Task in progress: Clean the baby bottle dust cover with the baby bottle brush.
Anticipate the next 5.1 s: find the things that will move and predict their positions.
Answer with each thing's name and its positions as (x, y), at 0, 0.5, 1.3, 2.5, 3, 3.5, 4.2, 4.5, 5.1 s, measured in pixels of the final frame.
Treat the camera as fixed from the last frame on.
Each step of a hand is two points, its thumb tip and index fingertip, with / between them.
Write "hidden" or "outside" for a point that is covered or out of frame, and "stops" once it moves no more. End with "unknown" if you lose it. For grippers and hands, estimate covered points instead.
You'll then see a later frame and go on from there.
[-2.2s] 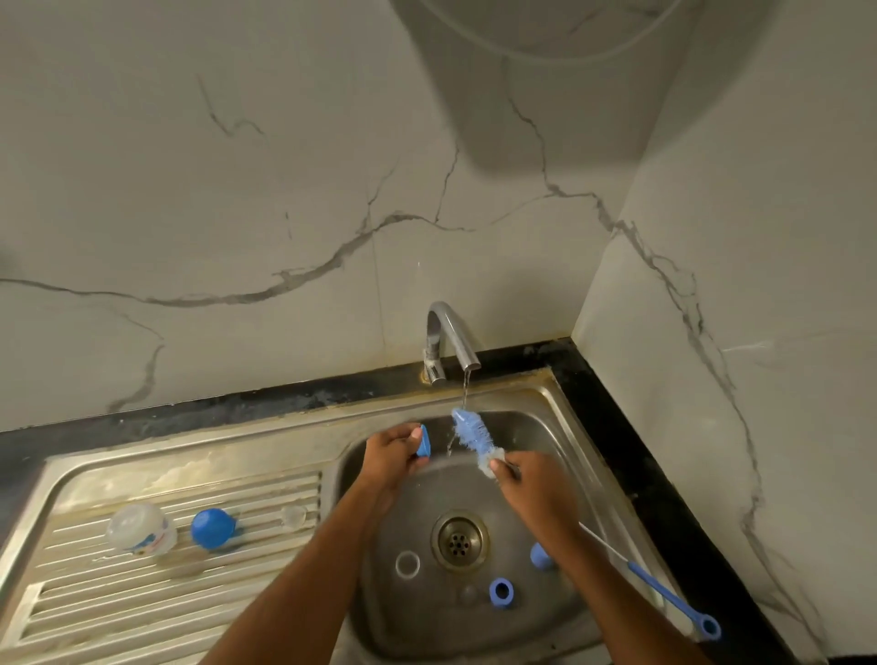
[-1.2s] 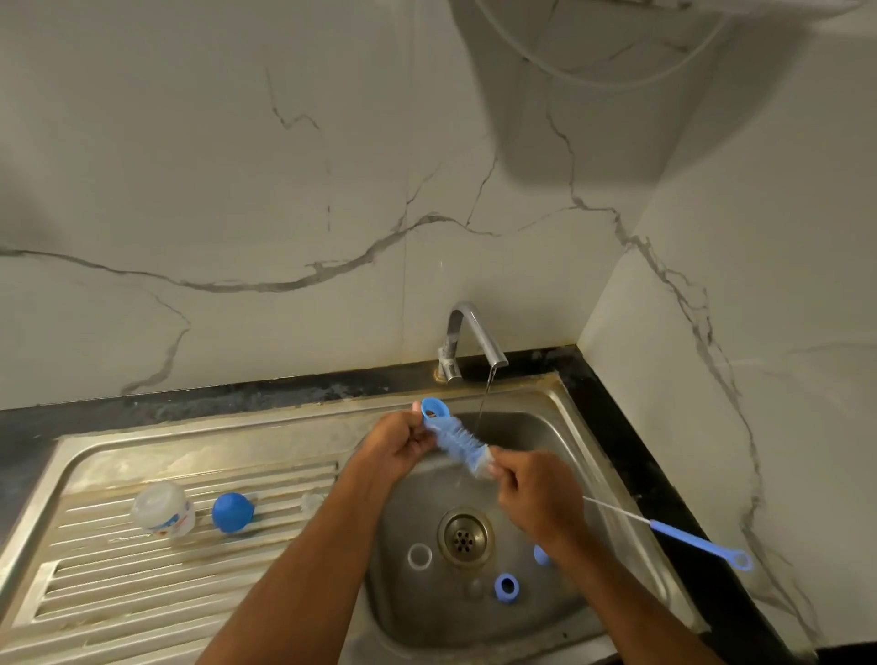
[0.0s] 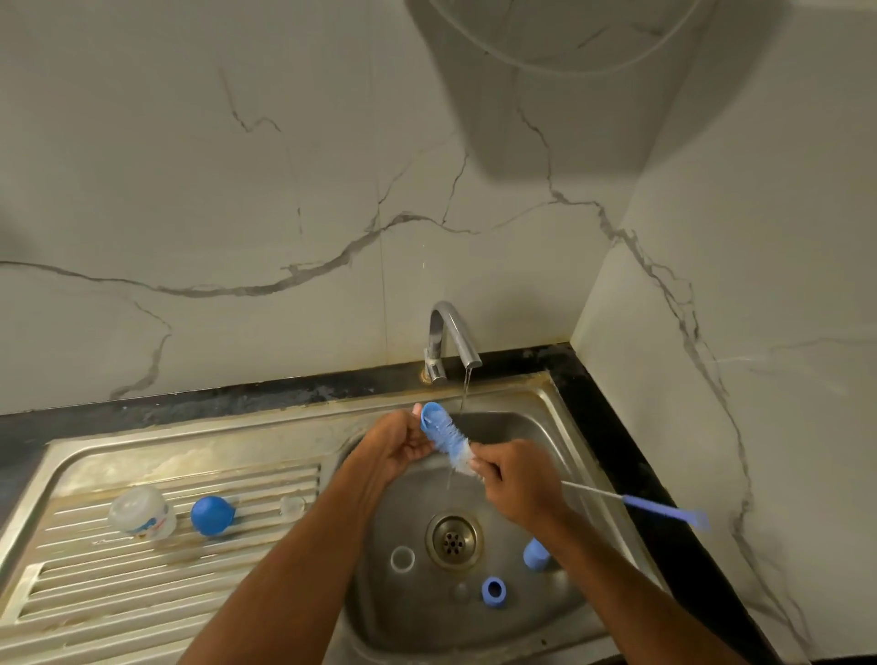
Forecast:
blue bottle brush: (452, 441) (467, 433) (466, 440) (450, 448) (460, 432) (474, 428) (451, 428) (465, 411) (460, 420)
left hand: (420, 425)/(434, 424) (430, 435)/(441, 406) (433, 432)/(445, 412) (414, 435)/(428, 434) (424, 417)/(437, 410) (432, 429)/(444, 418) (422, 417)/(433, 415) (437, 419)/(444, 414) (434, 430)/(438, 422)
right hand: (473, 459)/(470, 459) (495, 459)/(493, 461) (486, 461)/(485, 471) (488, 478)/(474, 457) (496, 470)/(486, 444) (503, 460)/(507, 442) (474, 457)/(472, 451) (472, 449)/(476, 434) (472, 461)/(470, 453)

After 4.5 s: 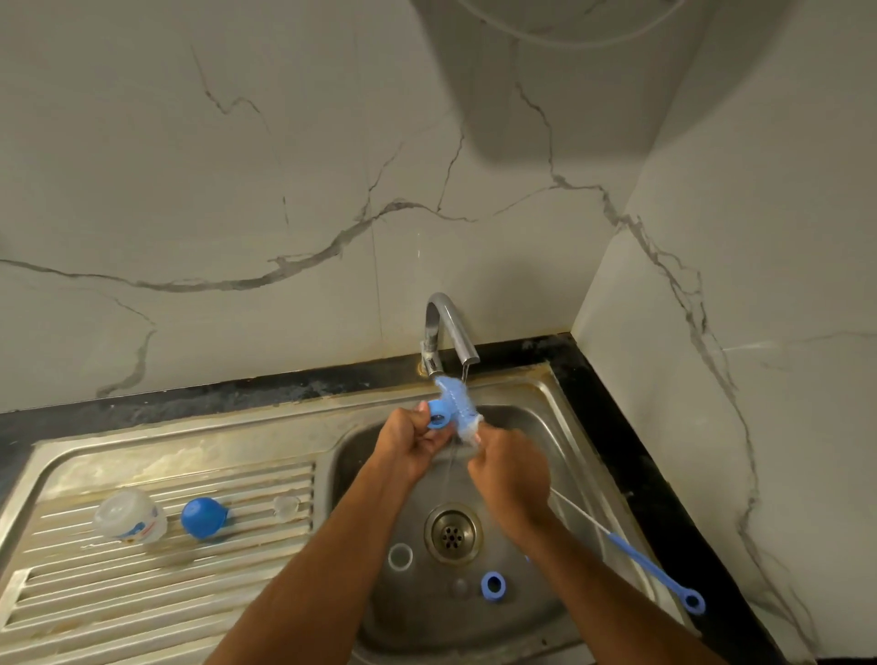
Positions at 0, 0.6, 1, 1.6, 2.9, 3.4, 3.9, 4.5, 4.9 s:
blue bottle brush: (463, 409) (459, 418) (457, 415) (447, 414) (441, 443) (438, 427) (467, 419) (512, 434) (505, 434)
blue baby bottle screw ring: (438, 414) (438, 417) (436, 418) (432, 418) (437, 427) (446, 427) (449, 427) (466, 415) (453, 408)
left hand: (434, 416)/(442, 411) (432, 427)/(436, 418) (423, 413)/(432, 417) (429, 411)/(436, 412) (431, 424)/(442, 425) (431, 427)/(445, 424) (441, 424)/(451, 427) (459, 417)/(464, 407) (443, 404)/(463, 413)
right hand: (471, 448)/(475, 432) (471, 460)/(468, 451) (468, 457)/(468, 451) (466, 456)/(466, 448) (469, 493)/(461, 460) (467, 475)/(460, 451) (483, 460)/(481, 448) (530, 462)/(527, 476) (524, 463)/(521, 475)

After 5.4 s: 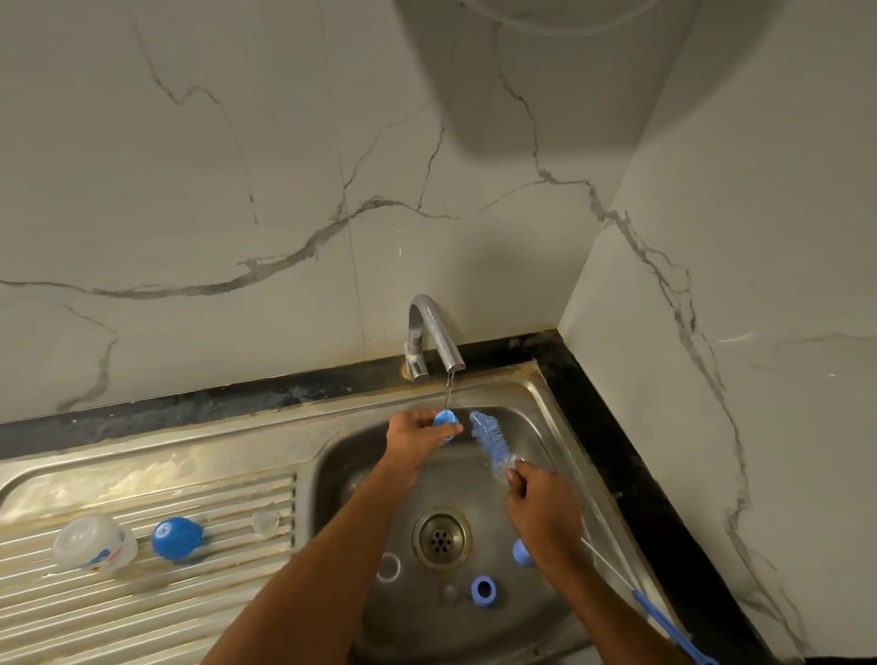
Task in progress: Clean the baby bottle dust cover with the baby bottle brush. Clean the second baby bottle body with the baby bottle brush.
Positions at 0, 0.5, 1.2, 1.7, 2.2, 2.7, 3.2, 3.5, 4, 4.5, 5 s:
blue bottle brush: (493, 444) (495, 446) (499, 448) (459, 455) (373, 479) (329, 489) (329, 495) (332, 497) (353, 492) (422, 504) (456, 505)
blue baby bottle screw ring: (445, 422) (441, 430) (446, 417) (406, 428) (294, 482) (227, 510) (242, 522) (243, 526) (238, 529) stops
small clear baby bottle body: (389, 565) (389, 565) (389, 565) (389, 565) (389, 565) (389, 565) (389, 565) (389, 565) (389, 565) (389, 565) (402, 523)
left hand: (462, 430)/(442, 417) (459, 447)/(439, 425) (466, 434)/(448, 416) (426, 439)/(405, 423) (330, 484)/(289, 477) (244, 525)/(221, 492) (234, 535)/(234, 511) (225, 543)/(238, 513) (257, 518)/(246, 477) (378, 552)/(369, 534) (388, 571)/(395, 555)
right hand: (512, 474)/(511, 492) (514, 478)/(514, 494) (518, 484)/(518, 502) (481, 482)/(480, 496) (406, 504)/(410, 509) (361, 517)/(368, 520) (359, 525)/(363, 531) (360, 528)/(363, 536) (380, 523)/(384, 526) (448, 531)/(452, 542) (482, 533)/(486, 549)

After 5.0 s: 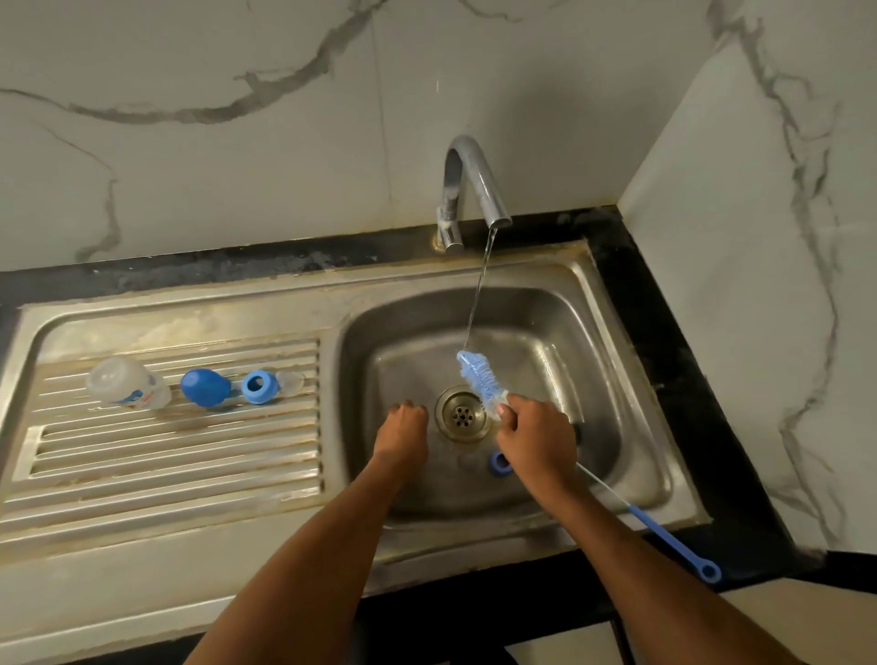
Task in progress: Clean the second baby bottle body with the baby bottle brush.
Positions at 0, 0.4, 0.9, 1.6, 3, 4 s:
blue bottle brush: (484, 381) (494, 327) (536, 337) (507, 351) (467, 325) (471, 313)
small clear baby bottle body: (426, 395) (438, 363) (473, 321) (443, 342) (449, 296) (450, 278)
left hand: (412, 436)/(418, 423) (444, 381)/(433, 354) (469, 327)/(450, 310) (449, 340)/(434, 334) (459, 266)/(462, 272) (462, 245)/(458, 256)
right hand: (509, 409)/(511, 424) (522, 355)/(521, 366) (558, 368)/(557, 384) (526, 377)/(522, 381) (481, 340)/(473, 344) (500, 345)/(490, 366)

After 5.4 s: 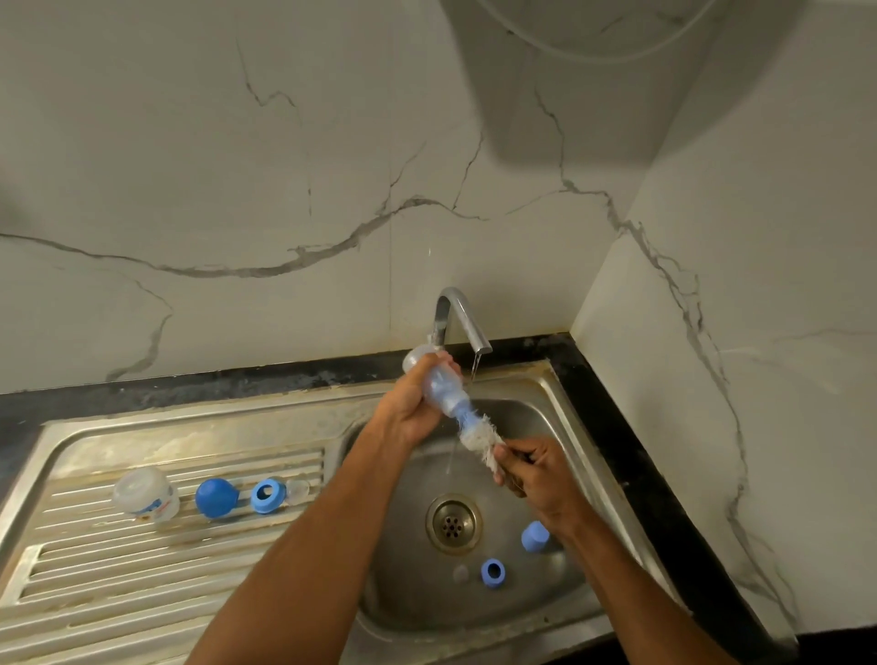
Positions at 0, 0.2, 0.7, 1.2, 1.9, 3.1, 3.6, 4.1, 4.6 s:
small clear baby bottle body: (437, 380) (450, 392) (446, 392) (428, 386) (445, 388) (452, 397) (446, 396) (426, 386) (433, 384)
left hand: (453, 358)/(451, 359) (464, 366)/(461, 368) (456, 365)/(454, 385) (448, 369)/(440, 367) (466, 378)/(463, 372) (465, 377)/(462, 377) (451, 377)/(442, 383) (448, 361)/(447, 368) (454, 361)/(455, 367)

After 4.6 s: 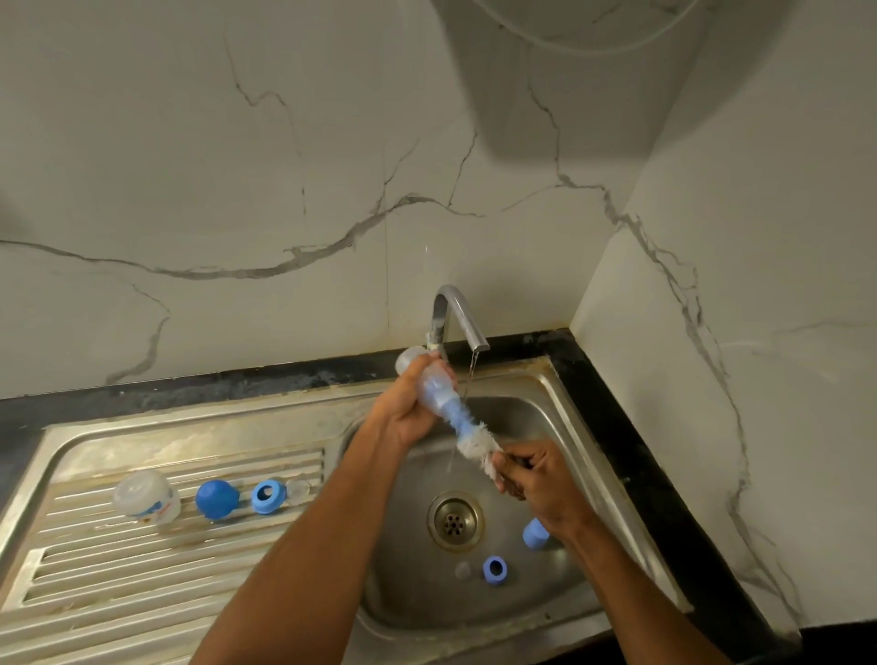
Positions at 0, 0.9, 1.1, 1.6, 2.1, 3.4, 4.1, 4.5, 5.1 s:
blue bottle brush: (462, 422) (453, 417) (466, 420) (467, 407) (463, 419) (471, 412) (456, 440) (474, 409) (467, 443)
small clear baby bottle body: (430, 383) (440, 413) (439, 411) (446, 417) (438, 428) (445, 426) stops
left hand: (451, 360)/(452, 366) (432, 367)/(450, 392) (425, 374)/(439, 390) (434, 376)/(449, 394) (437, 384)/(449, 401) (443, 394)/(455, 400) (455, 403)/(461, 415) (454, 401)/(464, 414) (445, 386)/(466, 410)
right hand: (490, 450)/(487, 470) (478, 460)/(475, 466) (481, 470)/(480, 478) (485, 458)/(481, 459) (494, 458)/(486, 458) (496, 449)/(491, 459) (490, 463)/(484, 465) (501, 445)/(492, 452) (497, 468)/(495, 478)

